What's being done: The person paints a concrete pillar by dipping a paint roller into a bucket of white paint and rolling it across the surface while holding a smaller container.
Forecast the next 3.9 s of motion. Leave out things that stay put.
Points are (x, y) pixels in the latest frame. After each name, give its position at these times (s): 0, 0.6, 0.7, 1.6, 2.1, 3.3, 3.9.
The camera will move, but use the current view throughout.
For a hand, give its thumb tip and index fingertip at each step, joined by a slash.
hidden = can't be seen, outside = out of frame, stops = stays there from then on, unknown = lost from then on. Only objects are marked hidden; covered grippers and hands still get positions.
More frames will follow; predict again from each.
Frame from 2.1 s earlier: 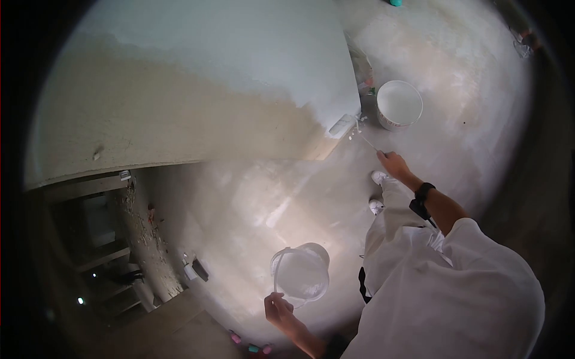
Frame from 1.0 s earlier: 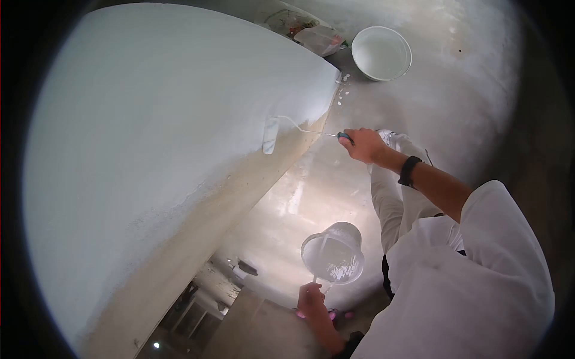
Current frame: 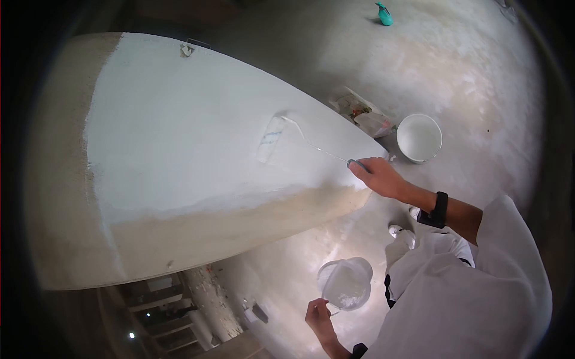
paint roller with blue handle: (304, 138) (298, 114) (301, 117) (349, 139) (331, 98) (364, 139) (376, 155)
small translucent plastic pail: (345, 284) (347, 281) (352, 278) (353, 279) (342, 288) (367, 311) (381, 284)
left hand: (320, 300)/(325, 302) (320, 294)/(325, 297) (324, 292)/(328, 295) (326, 293)/(331, 296) (327, 302)/(330, 300) (359, 328)/(366, 329) (372, 305)/(377, 306)
right hand: (352, 165)/(364, 178) (349, 134)/(365, 149) (352, 137)/(367, 152) (383, 156)/(392, 163) (373, 120)/(389, 137) (388, 148)/(403, 157) (386, 156)/(394, 159)

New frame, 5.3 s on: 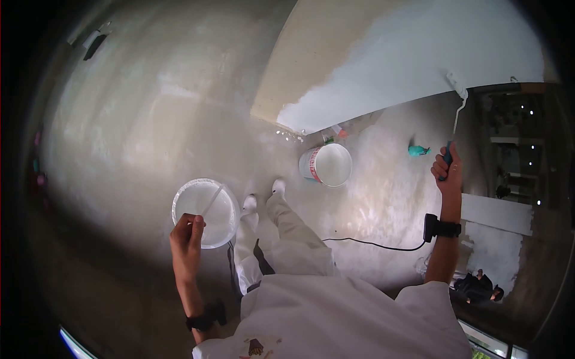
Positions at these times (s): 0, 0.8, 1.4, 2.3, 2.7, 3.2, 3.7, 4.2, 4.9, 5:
paint roller with blue handle: (458, 112) (404, 136) (340, 167) (345, 159) (360, 170) (389, 182) (363, 174) (348, 179) stops
small translucent plastic pail: (206, 213) (307, 170) (229, 196) (235, 183) (236, 189) (246, 199) (258, 193) (256, 188) (264, 194) (262, 194)
left hand: (200, 216)/(201, 227) (294, 180)/(289, 195) (222, 208)/(226, 217) (225, 194)/(226, 208) (222, 207)/(221, 218) (229, 215)/(228, 224) (244, 202)/(240, 212) (245, 200)/(242, 210) (255, 200)/(249, 212) (255, 201)/(249, 213)
right hand: (454, 143)/(445, 153) (409, 158)/(408, 171) (343, 166)/(345, 169) (356, 167)/(356, 171) (365, 186)/(368, 188) (382, 207)/(385, 208) (355, 194)/(358, 196) (339, 194)/(339, 199) (337, 198)/(335, 204) (336, 198)/(334, 204)

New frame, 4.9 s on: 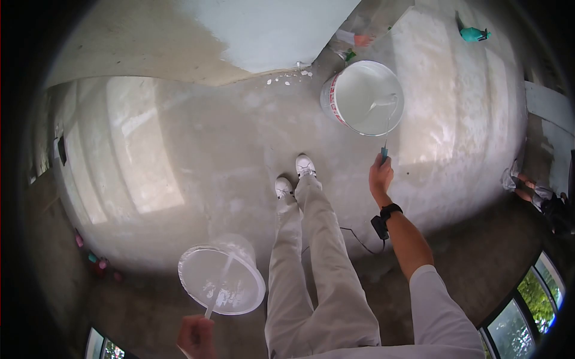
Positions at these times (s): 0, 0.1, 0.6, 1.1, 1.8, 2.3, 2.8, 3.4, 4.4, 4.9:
paint roller with blue handle: (389, 120) (391, 117) (390, 121) (397, 126) (429, 143) (440, 143) (440, 127) (431, 123) (429, 127) (416, 123)
small translucent plastic pail: (222, 276) (220, 277) (231, 274) (229, 284) outside outside outside outside (214, 354) (199, 325)
left hand: (200, 317)/(205, 326) (201, 316)/(206, 326) (211, 316)/(215, 325) (215, 331)/(220, 337) outside outside outside outside outside (172, 357)/(178, 358)
right hand: (380, 154)/(381, 161) (379, 153)/(379, 161) (380, 156)/(380, 164) (395, 151)/(389, 168) (428, 174)/(425, 196) (434, 166)/(431, 187) (430, 156)/(424, 173) (422, 154)/(413, 167) (418, 162)/(416, 182) (395, 162)/(402, 175)

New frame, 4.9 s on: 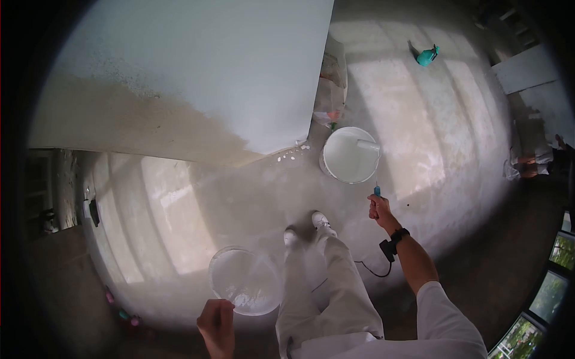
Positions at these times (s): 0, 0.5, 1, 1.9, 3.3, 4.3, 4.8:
paint roller with blue handle: (376, 164) (296, 104) hidden hidden hidden (258, 70) (283, 147)
small translucent plastic pail: (245, 280) (158, 344) outside outside outside outside (211, 332)
left hand: (225, 302)/(227, 307) (152, 352)/(161, 353) outside outside outside outside (194, 350)/(198, 350)
right hand: (369, 196)/(376, 203) (358, 210)/(354, 245) unknown

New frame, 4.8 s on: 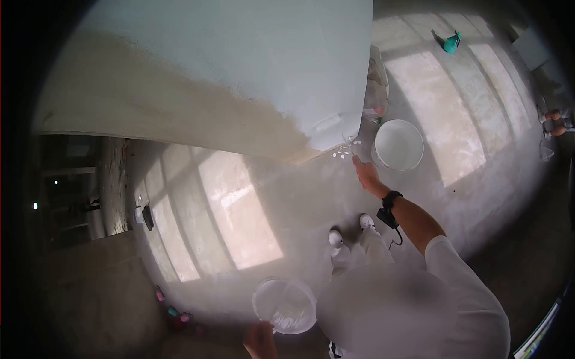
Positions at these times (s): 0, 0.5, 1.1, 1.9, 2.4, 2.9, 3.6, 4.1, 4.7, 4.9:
paint roller with blue handle: (343, 137) (347, 119) hidden hidden (77, 134) (217, 145) (269, 159) (375, 85) (260, 130) (307, 107)
small translucent plastic pail: (285, 305) (270, 310) (202, 342) (188, 350) (192, 342) (186, 335) (222, 318) (237, 302) (223, 308) (195, 301)
left hand: (265, 324)/(268, 325) (247, 326)/(252, 328) (199, 346)/(202, 344) (185, 351)/(191, 349) (188, 344)/(192, 342) (188, 342)/(192, 340) (208, 327)/(211, 328) (224, 314)/(227, 313) (204, 315)/(208, 316) (183, 307)/(190, 310)
right hand: (354, 157)/(359, 176) (365, 150)/(375, 173) unknown

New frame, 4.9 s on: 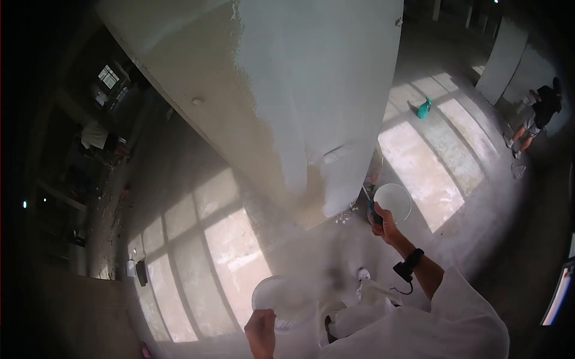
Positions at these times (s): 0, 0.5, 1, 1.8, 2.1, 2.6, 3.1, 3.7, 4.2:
paint roller with blue handle: (356, 171) (388, 147) (381, 107) (313, 45) (314, 107) (410, 106) (425, 36) (370, 116) (360, 69)
small translucent plastic pail: (281, 303) (291, 301) (333, 298) (293, 355) (283, 357) (281, 354) (290, 343) (296, 339) (293, 339)
left hand: (270, 311)/(272, 315) (281, 309)/(283, 311) (317, 303)/(319, 307) (278, 356)/(281, 355) outside (269, 356)/(272, 356) (275, 345)/(279, 346) (280, 342)/(283, 345) (282, 344)/(286, 347)
right hand: (378, 201)/(374, 219) (413, 174)/(414, 192) (419, 141)/(422, 165) (370, 113)/(361, 163) (359, 162)/(353, 197) (434, 151)/(435, 178) (455, 84)/(452, 122) (391, 156)/(396, 186) (382, 125)/(385, 162)

